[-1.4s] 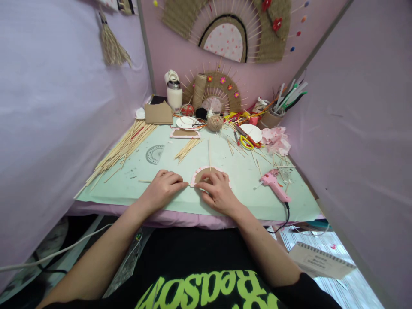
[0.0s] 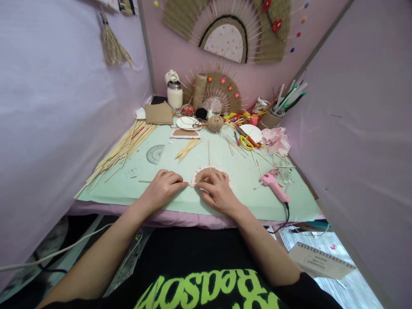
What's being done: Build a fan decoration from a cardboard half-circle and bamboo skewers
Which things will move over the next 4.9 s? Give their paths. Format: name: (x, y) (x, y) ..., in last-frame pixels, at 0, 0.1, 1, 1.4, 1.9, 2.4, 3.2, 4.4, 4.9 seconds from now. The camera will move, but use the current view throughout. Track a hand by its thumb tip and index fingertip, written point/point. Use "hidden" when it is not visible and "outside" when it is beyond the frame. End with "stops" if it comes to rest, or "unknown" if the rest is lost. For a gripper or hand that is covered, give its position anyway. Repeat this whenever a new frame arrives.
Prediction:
pink hot glue gun: (274, 185) (274, 185) (274, 185) (274, 185) (274, 185) (274, 185) (272, 180) (254, 188) (253, 187)
bamboo skewer: hidden hidden hidden hidden hidden hidden (253, 210) (235, 205) (235, 205)
left hand: (182, 186)/(188, 185) (182, 186)/(188, 185) (181, 184)/(187, 181) (182, 160)/(184, 153) (187, 149)/(186, 149) (184, 146)/(186, 148) (232, 202)/(231, 205) (218, 200)/(219, 201) (218, 201)/(219, 201)
right hand: (203, 190)/(194, 187) (203, 191)/(194, 187) (216, 187)/(221, 165) (215, 185)/(221, 162) (213, 183)/(218, 162) (217, 183)/(224, 163) (268, 182)/(273, 182) (258, 190)/(250, 201) (257, 190)/(251, 202)

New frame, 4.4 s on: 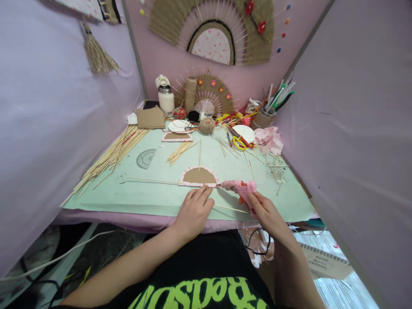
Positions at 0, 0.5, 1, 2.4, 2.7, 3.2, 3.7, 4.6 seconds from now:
pink hot glue gun: (243, 190) (242, 189) (242, 190) (244, 189) (244, 190) (245, 189) (271, 183) (272, 188)
bamboo skewer: (225, 208) (225, 208) (225, 208) (225, 207) (225, 208) (225, 208) (226, 207) (245, 190)
left hand: (208, 203)/(210, 204) (208, 204)/(210, 204) (208, 204)/(210, 204) (208, 204)/(210, 204) (208, 204)/(210, 204) (207, 204)/(210, 204) (208, 201)/(211, 204) (205, 193)/(207, 180)
right hand: (246, 192)/(241, 204) (246, 192)/(241, 204) (246, 192)/(243, 205) (246, 192)/(245, 205) (247, 193)/(247, 206) (248, 192)/(248, 205) (269, 183)/(273, 182) (239, 184)/(229, 179)

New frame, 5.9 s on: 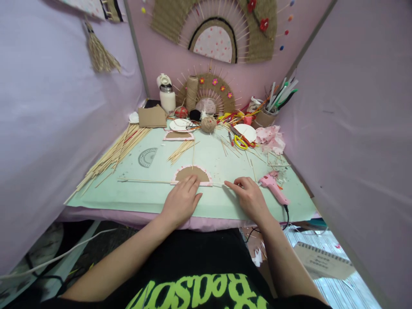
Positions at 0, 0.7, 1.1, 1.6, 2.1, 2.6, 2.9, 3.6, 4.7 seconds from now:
right hand: (238, 186)/(224, 182) (237, 187)/(223, 184) (236, 188)/(223, 184) (225, 188)/(215, 183) stops

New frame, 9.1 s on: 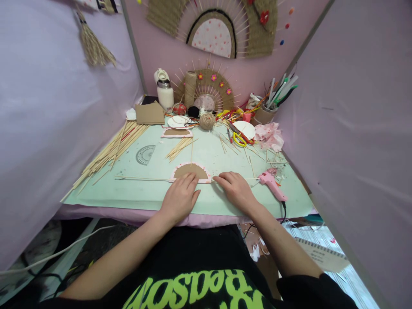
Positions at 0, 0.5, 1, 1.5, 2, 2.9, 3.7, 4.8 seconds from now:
left hand: (199, 188)/(200, 177) (199, 189)/(199, 177) (199, 189)/(200, 177) (198, 189)/(200, 178) (199, 188)/(199, 178) (161, 180)/(165, 176) (160, 181)/(168, 181) (160, 181)/(168, 180)

